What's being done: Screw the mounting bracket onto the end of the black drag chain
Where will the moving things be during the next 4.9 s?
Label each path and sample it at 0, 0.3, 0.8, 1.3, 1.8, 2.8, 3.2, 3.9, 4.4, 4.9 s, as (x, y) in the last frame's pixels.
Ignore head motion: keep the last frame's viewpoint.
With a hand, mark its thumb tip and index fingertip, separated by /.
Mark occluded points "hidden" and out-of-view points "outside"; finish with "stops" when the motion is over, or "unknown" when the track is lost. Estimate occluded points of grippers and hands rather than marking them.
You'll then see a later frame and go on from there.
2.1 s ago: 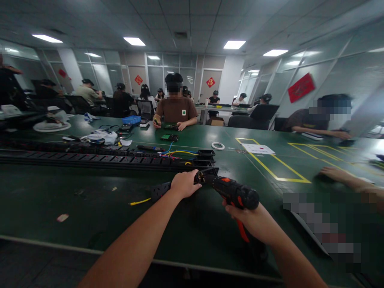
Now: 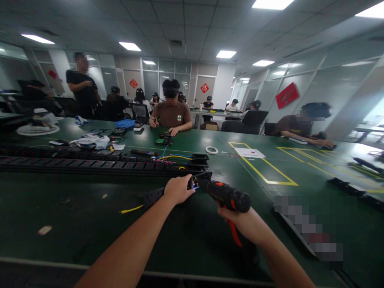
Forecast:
right hand: (221, 210)/(222, 213) (220, 213)/(216, 208) (219, 214)/(216, 209) (217, 213)/(216, 211) (218, 212)/(220, 215) (218, 213)/(219, 216) (219, 213)/(220, 216) (219, 213)/(216, 208) (218, 211)/(217, 211) (217, 211)/(218, 214)

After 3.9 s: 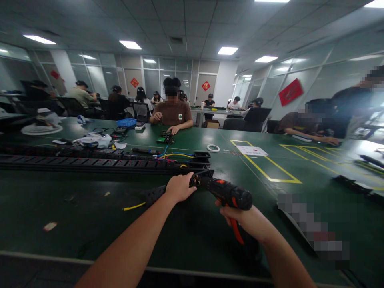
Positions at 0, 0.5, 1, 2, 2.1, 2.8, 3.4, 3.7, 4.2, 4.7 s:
right hand: (222, 211)/(218, 205) (220, 208)/(219, 208) (220, 209)/(221, 211) (220, 211)/(222, 213) (220, 211)/(222, 212) (222, 212)/(218, 207) (219, 209)/(222, 214) (219, 210)/(223, 215) (219, 210)/(223, 215) (220, 210)/(220, 212)

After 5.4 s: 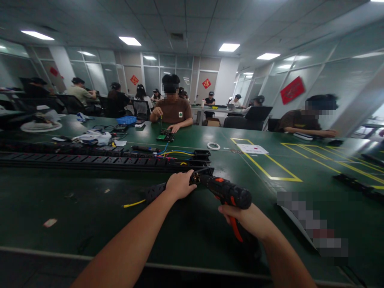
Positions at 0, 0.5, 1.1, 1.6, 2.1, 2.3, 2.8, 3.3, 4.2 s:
right hand: (221, 209)/(224, 213) (220, 207)/(221, 210) (219, 208)/(221, 210) (219, 209)/(221, 211) (220, 209)/(221, 211) (219, 209)/(220, 209) (220, 210)/(214, 201) (221, 209)/(220, 207) (221, 209)/(222, 209)

